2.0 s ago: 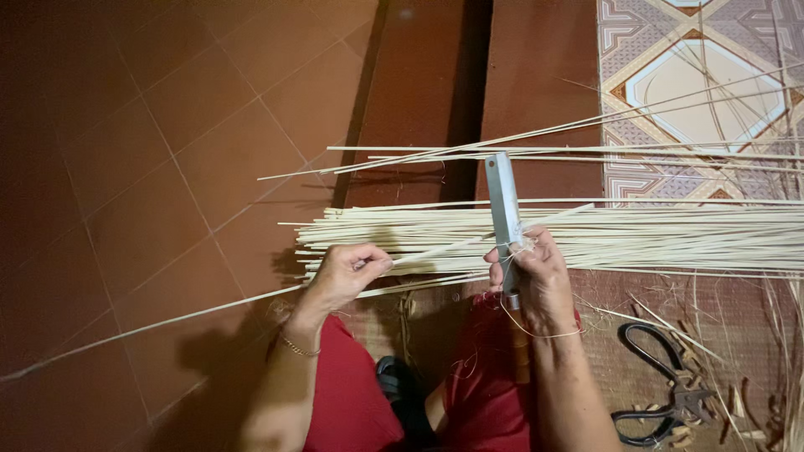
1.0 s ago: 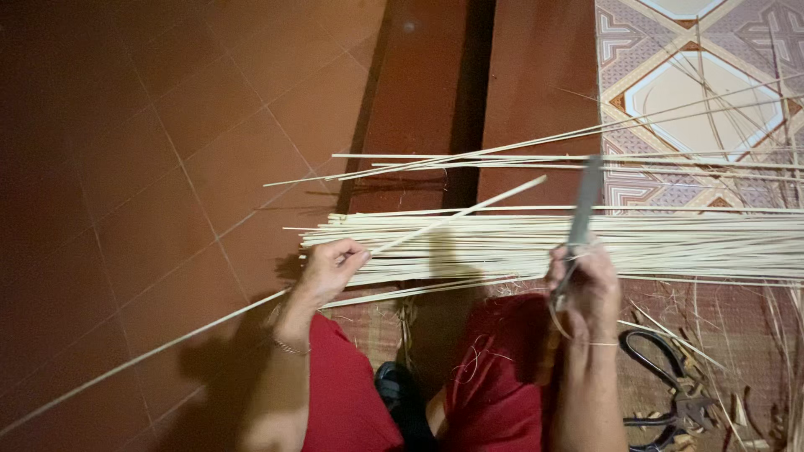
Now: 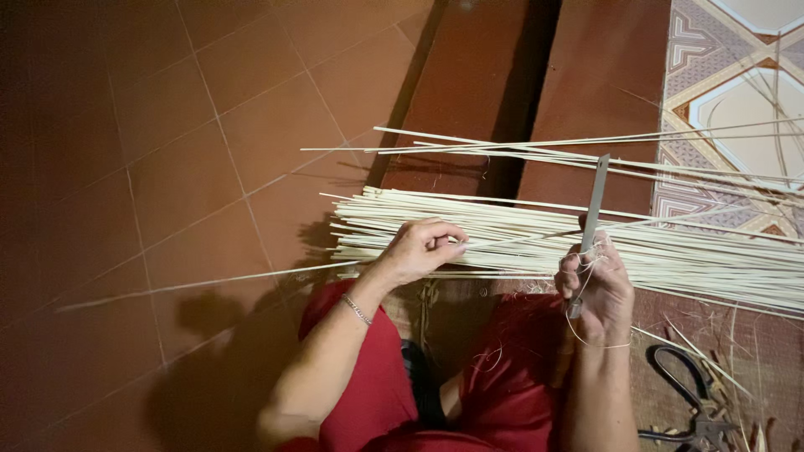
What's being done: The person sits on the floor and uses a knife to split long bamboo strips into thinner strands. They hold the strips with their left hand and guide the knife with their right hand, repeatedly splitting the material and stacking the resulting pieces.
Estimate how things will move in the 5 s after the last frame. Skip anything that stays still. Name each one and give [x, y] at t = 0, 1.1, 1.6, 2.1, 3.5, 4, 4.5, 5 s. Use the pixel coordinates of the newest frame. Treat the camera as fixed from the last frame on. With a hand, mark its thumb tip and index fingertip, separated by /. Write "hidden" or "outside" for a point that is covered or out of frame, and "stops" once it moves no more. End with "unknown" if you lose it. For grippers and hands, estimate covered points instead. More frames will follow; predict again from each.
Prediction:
knife with wooden handle: [583, 270] [540, 277] [472, 294] [492, 333] [582, 258] [591, 261] [592, 261] [651, 281]
thin bamboo strip: [352, 262] [415, 178] [422, 159] [373, 88] [741, 131] [760, 108] [757, 117] [697, 120]
left hand: [460, 252]/[463, 246] [471, 235]/[474, 241] [455, 198]/[444, 191] [394, 147]/[391, 140] [536, 244]/[546, 230] [539, 260]/[552, 246] [534, 260]/[546, 250] [508, 233]/[513, 228]
right hand: [590, 259]/[586, 222] [546, 256]/[534, 230] [473, 286]/[481, 243] [500, 332]/[482, 325] [584, 243]/[607, 206] [595, 242]/[619, 209] [596, 241]/[616, 209] [672, 257]/[660, 228]

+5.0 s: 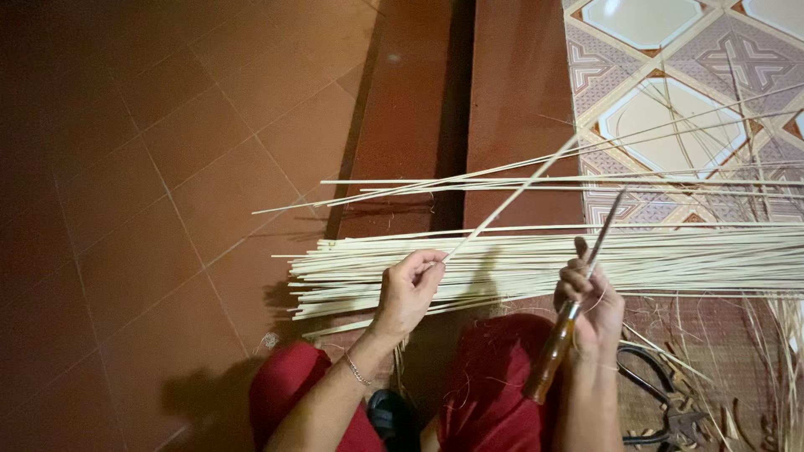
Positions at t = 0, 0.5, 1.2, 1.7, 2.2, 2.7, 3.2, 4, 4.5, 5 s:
knife with wooden handle: [579, 291] [529, 304] [542, 316] [538, 304] [534, 310] [486, 322] [466, 326] [464, 324] [484, 312] [519, 303]
thin bamboo strip: [565, 148] [435, 118] [546, 146] [544, 144] hidden hidden hidden hidden hidden hidden
wider flat bamboo strip: hidden hidden hidden [538, 215] [562, 212] [525, 260] [494, 273] [495, 275] [478, 272] [490, 271]
left hand: [441, 269]/[445, 264] [393, 229]/[396, 228] [408, 205]/[409, 204] [430, 210]/[428, 214] [442, 228]/[439, 230] [424, 274]/[422, 276] [418, 291]/[418, 293] [413, 295]/[415, 296] [403, 295]/[403, 297] [378, 294]/[380, 295]
right hand: [589, 266]/[576, 240] [536, 271]/[527, 255] [555, 293]/[544, 266] [547, 277]/[541, 258] [540, 279]/[537, 265] [482, 293]/[480, 272] [461, 302]/[468, 295] [460, 294]/[460, 291] [481, 289]/[483, 280] [521, 284]/[524, 272]

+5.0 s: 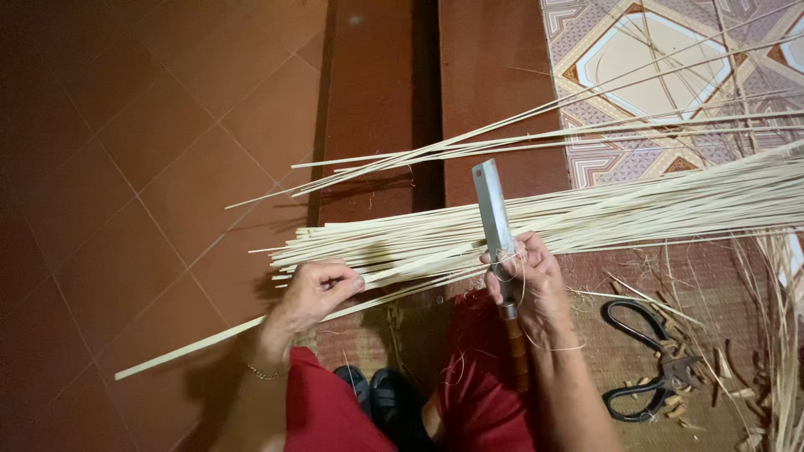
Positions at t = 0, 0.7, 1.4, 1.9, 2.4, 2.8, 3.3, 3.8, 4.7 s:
knife with wooden handle: [505, 276] [460, 294] [498, 276] [469, 290] [514, 273] [455, 299] [519, 269] [463, 292] [566, 265]
wider flat bamboo strip: [471, 249] [429, 261] [429, 258] [410, 272] [398, 272] [430, 268] [379, 275] [404, 274] [356, 283]
left hand: [360, 282]/[363, 283] [397, 280]/[400, 281] [367, 281]/[369, 281] [402, 278]/[404, 278] [367, 280]/[369, 280] [411, 273]/[412, 274] [381, 276]/[383, 276] [416, 271]/[420, 272] [363, 283]/[365, 281]
right hand: [505, 256]/[508, 243] [457, 270]/[458, 262] [493, 257]/[500, 248] [467, 267]/[470, 258] [517, 253]/[528, 240] [450, 277]/[454, 267] [516, 249]/[523, 236] [460, 272]/[459, 259] [576, 246]/[577, 231]

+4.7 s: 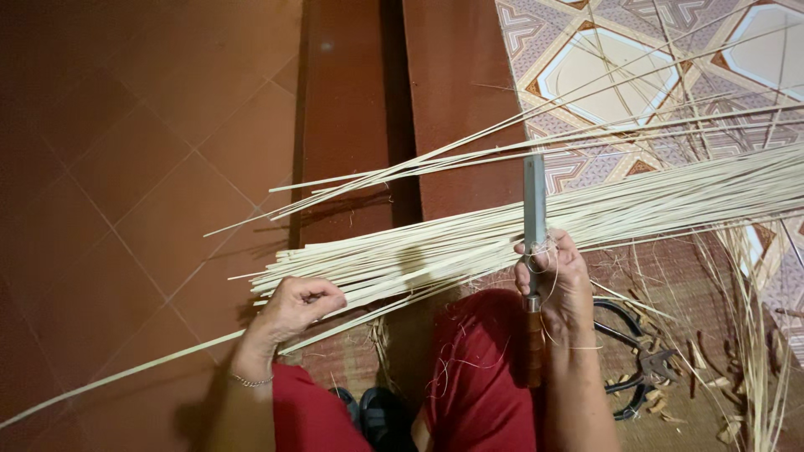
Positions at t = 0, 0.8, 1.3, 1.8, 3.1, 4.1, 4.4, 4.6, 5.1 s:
knife with wooden handle: [534, 270] [444, 309] [449, 302] [494, 279] [481, 289] [512, 276] [536, 271] [554, 268] [587, 264]
wider flat bamboo strip: [329, 301] [291, 326] [282, 331] [276, 325] [278, 322] [271, 321] stops
left hand: [340, 301]/[343, 299] [378, 280]/[379, 280] [383, 282]/[378, 286] [363, 280]/[360, 284] [364, 287]/[359, 290] [350, 294]/[347, 293] [343, 297]/[341, 296] [340, 298]/[339, 297] [337, 291]/[338, 287]
right hand: [541, 251]/[542, 236] [436, 288]/[431, 252] [443, 279]/[439, 252] [489, 253]/[487, 227] [478, 267]/[478, 246] [510, 252]/[515, 242] [536, 246]/[540, 237] [555, 243]/[558, 230] [600, 243]/[596, 230]

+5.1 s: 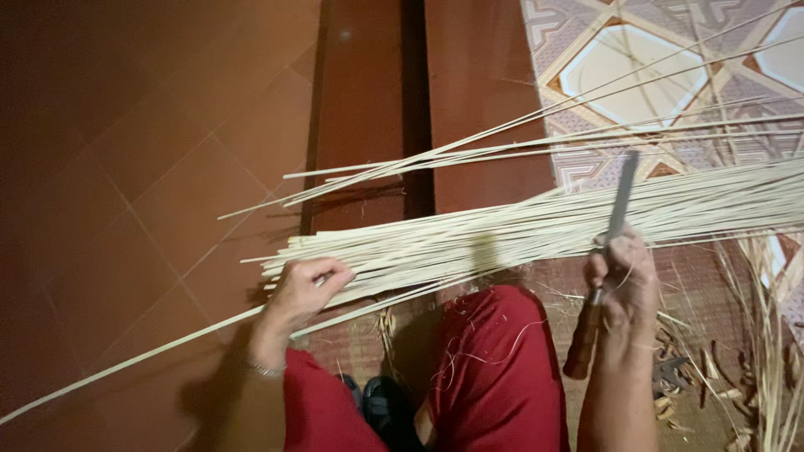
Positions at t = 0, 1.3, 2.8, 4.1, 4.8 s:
knife with wooden handle: [603, 266] [464, 308] [477, 309] [443, 308] [450, 307]
wider flat bamboo strip: [283, 301] [359, 292] [357, 294] [423, 259] [436, 259]
left hand: [348, 279]/[350, 275] [403, 268]/[403, 269] [405, 265]/[407, 264] [397, 268]/[400, 266] [404, 276]/[408, 273]
right hand: [618, 244]/[615, 232] [457, 287]/[459, 243] [470, 283]/[466, 242] [432, 285]/[430, 261] [438, 287]/[437, 267]

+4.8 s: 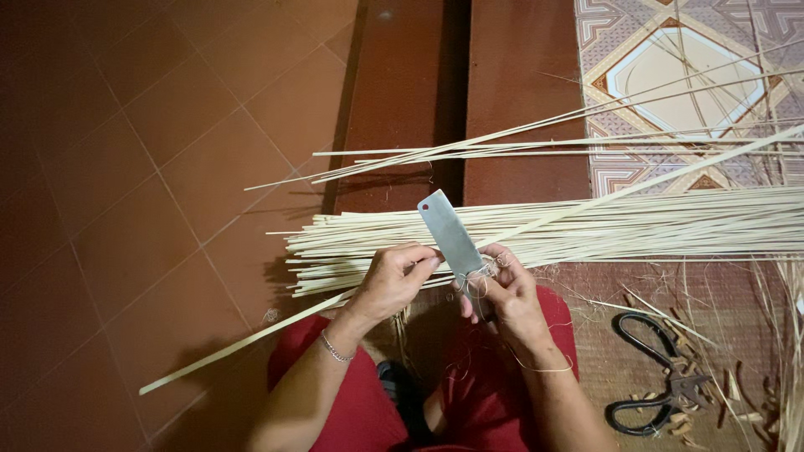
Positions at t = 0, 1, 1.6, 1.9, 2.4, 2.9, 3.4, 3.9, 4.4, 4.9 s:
knife with wooden handle: [480, 296] [485, 292] [492, 289] [506, 284] [509, 280] [536, 273] [542, 272] [517, 276] [532, 291] [505, 281]
wider flat bamboo strip: [471, 247] [470, 250] [470, 251] [477, 252] [477, 252] [466, 251] [457, 250] [406, 211] outside [239, 204]
left hand: [437, 261]/[440, 258] [437, 264]/[441, 261] [429, 266]/[433, 265] [423, 267]/[427, 266] [421, 269]/[426, 267] [409, 266]/[413, 264] [402, 266]/[407, 264] [389, 220]/[392, 222] outside [262, 193]/[245, 189]
right hand: [471, 276]/[470, 255] [474, 275]/[473, 252] [487, 266]/[489, 255] [505, 264]/[508, 251] [500, 262]/[503, 254] [535, 252]/[538, 237] [538, 254]/[538, 246] [517, 267]/[516, 224] [534, 265]/[524, 231] [500, 259]/[483, 214]

